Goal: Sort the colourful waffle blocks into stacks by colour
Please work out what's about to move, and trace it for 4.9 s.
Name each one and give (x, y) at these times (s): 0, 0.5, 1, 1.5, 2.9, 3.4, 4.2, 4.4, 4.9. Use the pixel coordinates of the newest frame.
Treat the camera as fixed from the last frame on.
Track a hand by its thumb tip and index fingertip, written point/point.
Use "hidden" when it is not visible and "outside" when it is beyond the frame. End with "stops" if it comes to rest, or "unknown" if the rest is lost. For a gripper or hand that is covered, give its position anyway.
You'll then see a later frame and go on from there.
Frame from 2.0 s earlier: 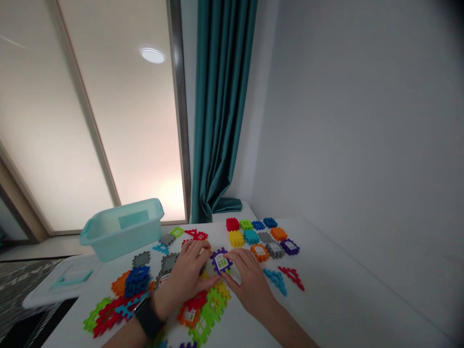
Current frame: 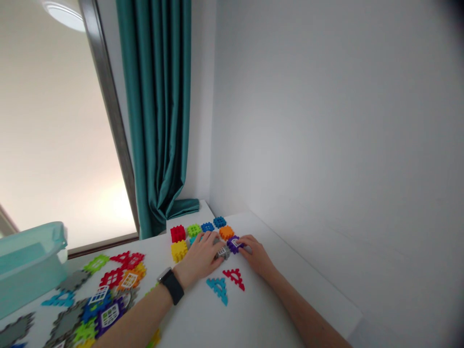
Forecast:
grey square waffle block: (67, 322) (67, 322) (67, 322) (67, 322) (67, 322) (66, 321) (100, 330) (97, 331) (91, 338)
left hand: (223, 258)/(227, 249) (221, 261)/(225, 252) (215, 262)/(218, 253) (180, 271)/(183, 260) outside/(49, 327) outside/(57, 315) outside/(94, 320) outside/(93, 318) outside/(92, 323)
right hand: (241, 248)/(235, 244) (241, 248)/(236, 244) (233, 252)/(224, 249) (202, 257)/(193, 253) (76, 333)/(63, 327) (86, 325)/(73, 321) (122, 333)/(99, 342) (118, 332)/(97, 345) (105, 342)/outside

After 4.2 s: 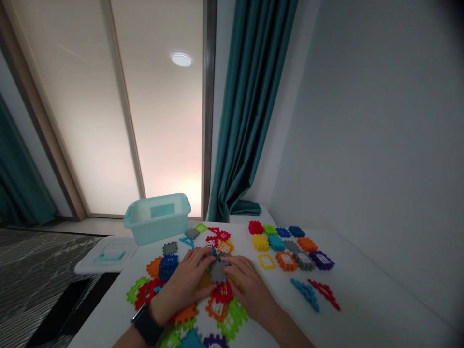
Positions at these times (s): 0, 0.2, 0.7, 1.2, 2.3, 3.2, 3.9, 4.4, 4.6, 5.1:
left hand: (211, 287)/(217, 262) (210, 285)/(216, 260) (213, 287)/(218, 263) (213, 283)/(218, 255) (214, 287)/(214, 266) (204, 267)/(210, 263) (209, 279)/(214, 261) (214, 279)/(213, 270) (214, 274)/(211, 279) (216, 274)/(212, 281)
right hand: (233, 280)/(222, 277) (232, 278)/(223, 278) (232, 278)/(223, 280) (234, 267)/(231, 262) (232, 283)/(221, 269) (232, 280)/(222, 275) (233, 278)/(226, 274) (232, 276)/(226, 277) (233, 270)/(232, 277) (235, 270)/(232, 276)

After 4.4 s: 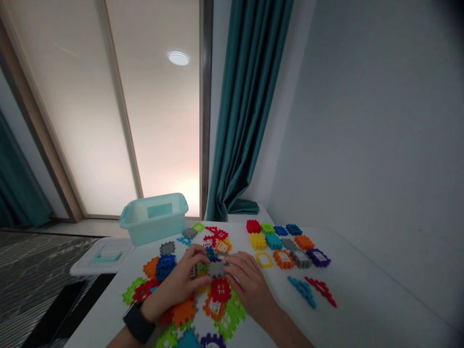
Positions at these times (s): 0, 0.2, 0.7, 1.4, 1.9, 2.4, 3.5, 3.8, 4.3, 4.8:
grey square waffle block: (217, 269) (218, 272) (221, 272) (215, 270) (219, 269) (233, 264) (291, 242) (294, 238) (289, 241) (289, 242)
left hand: (211, 278)/(210, 269) (211, 273)/(208, 278) (213, 273)/(209, 280) (213, 285)/(210, 263) (211, 283)/(214, 262) (225, 278)/(227, 259) (284, 250)/(285, 239) (286, 243)/(288, 234) (280, 231)/(284, 228) (279, 232)/(283, 228)
right hand: (229, 275)/(223, 275) (230, 269)/(229, 275) (232, 269)/(229, 274) (231, 279)/(222, 277) (233, 278)/(225, 277) (247, 272)/(240, 271) (305, 252)/(300, 248) (307, 245)/(302, 241) (299, 246)/(294, 239) (300, 249)/(292, 240)

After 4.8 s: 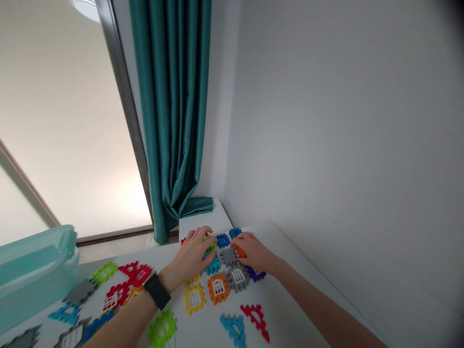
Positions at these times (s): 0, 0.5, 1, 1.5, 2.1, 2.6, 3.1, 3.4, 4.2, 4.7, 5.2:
red triangular waffle block: (130, 269) (130, 269) (130, 269) (130, 269) (130, 269) (130, 269) (129, 266) (130, 268) outside outside outside
left hand: (213, 252)/(218, 245) (212, 257)/(216, 252) (201, 273)/(203, 268) (163, 289)/(168, 282) (96, 322)/(104, 314) (77, 341)/(90, 327) (73, 346)/(85, 330) (70, 347)/(84, 331) outside outside outside/(98, 337)
right hand: (239, 261)/(232, 252) (238, 257)/(230, 253) (223, 267)/(216, 267) (192, 284)/(184, 285) (151, 305)/(143, 304) (142, 275)/(141, 273) (131, 272)/(134, 265) (136, 270)/(134, 264) outside outside outside

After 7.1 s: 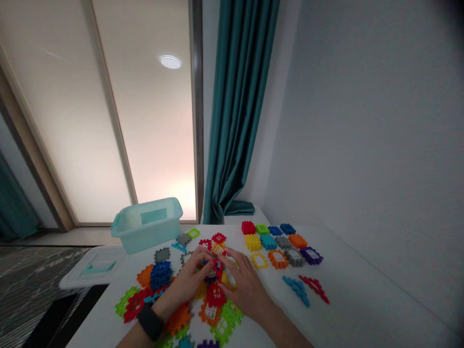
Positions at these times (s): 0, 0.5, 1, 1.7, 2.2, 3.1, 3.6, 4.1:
red triangular waffle block: (218, 268) (215, 268) (217, 260) (213, 267) (215, 266) (231, 276) (259, 277) (308, 285)
left hand: (214, 261)/(212, 269) (212, 260)/(212, 266) (206, 262)/(209, 257) (208, 258)/(206, 267) (209, 256)/(207, 265) (220, 275)/(222, 275) (250, 280)/(250, 280) (288, 274)/(289, 275)
right hand: (225, 282)/(217, 258) (226, 269)/(221, 270) (228, 267)/(227, 272) (225, 273)/(219, 267) (221, 284)/(216, 263) (243, 291)/(231, 275) (268, 288)/(261, 283) (315, 295)/(308, 291)

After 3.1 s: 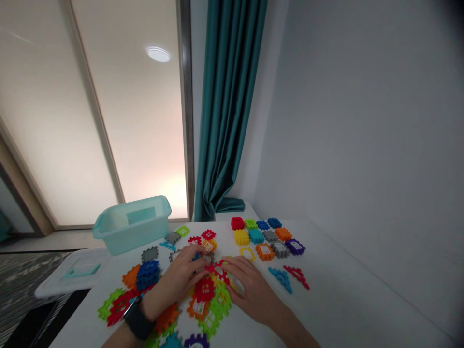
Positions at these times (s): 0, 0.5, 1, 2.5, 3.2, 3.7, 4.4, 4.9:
red triangular waffle block: (219, 271) (246, 270) (291, 274) (294, 272) (298, 274) stops
left hand: (208, 271)/(210, 270) (237, 273)/(238, 273) (274, 266)/(275, 266) (278, 270)/(278, 269) (238, 261)/(239, 260) (195, 263)/(200, 257) (174, 265)/(178, 254) (173, 262)/(174, 249)
right hand: (231, 284)/(219, 270) (255, 280)/(248, 276) (298, 283)/(292, 280) (301, 279)/(297, 277) (262, 264)/(258, 263) (233, 262)/(227, 261) (199, 241)/(195, 240) (183, 239)/(180, 235)

